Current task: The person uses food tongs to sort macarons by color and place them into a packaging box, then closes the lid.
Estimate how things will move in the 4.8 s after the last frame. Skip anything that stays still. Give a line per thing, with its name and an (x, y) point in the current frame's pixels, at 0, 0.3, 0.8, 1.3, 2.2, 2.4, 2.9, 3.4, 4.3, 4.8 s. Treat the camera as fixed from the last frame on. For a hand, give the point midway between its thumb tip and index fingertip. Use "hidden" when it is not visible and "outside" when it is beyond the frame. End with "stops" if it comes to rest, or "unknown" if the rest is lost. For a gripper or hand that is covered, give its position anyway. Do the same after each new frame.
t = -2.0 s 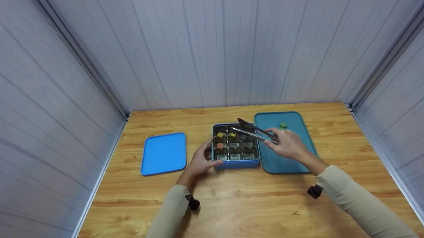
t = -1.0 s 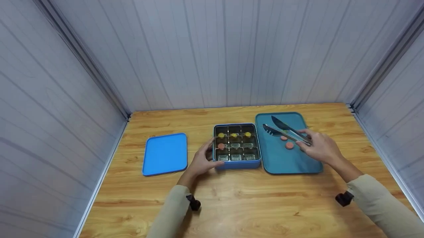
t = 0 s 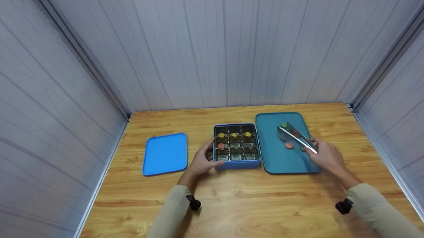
metal food tongs: (297, 138) (297, 139) (298, 140) (300, 135) (292, 130) (288, 129) (277, 130) (267, 132) (250, 139) (249, 142)
pink macaron: hidden hidden hidden hidden hidden hidden (263, 126) (252, 129) (235, 135) (234, 140)
right hand: (305, 144) (304, 146) (305, 144) (307, 141) (298, 135) (294, 134) (284, 134) (273, 136) (257, 141) (255, 145)

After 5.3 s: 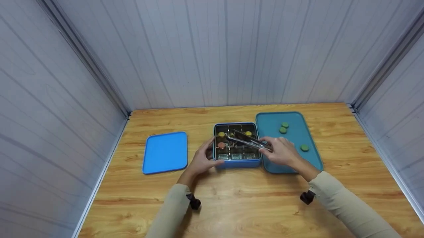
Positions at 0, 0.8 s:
metal food tongs: (250, 141) (265, 138)
right hand: (256, 144) (271, 142)

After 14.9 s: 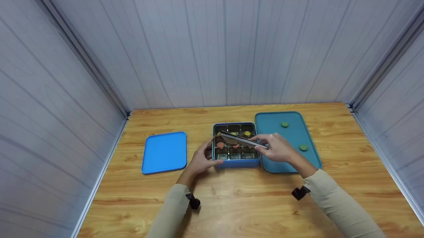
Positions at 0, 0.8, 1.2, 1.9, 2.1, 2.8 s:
metal food tongs: (243, 140) (235, 149) (235, 148) (242, 140) (246, 137) (263, 130)
right hand: (249, 143) (242, 151) (242, 150) (249, 143) (252, 140) (268, 133)

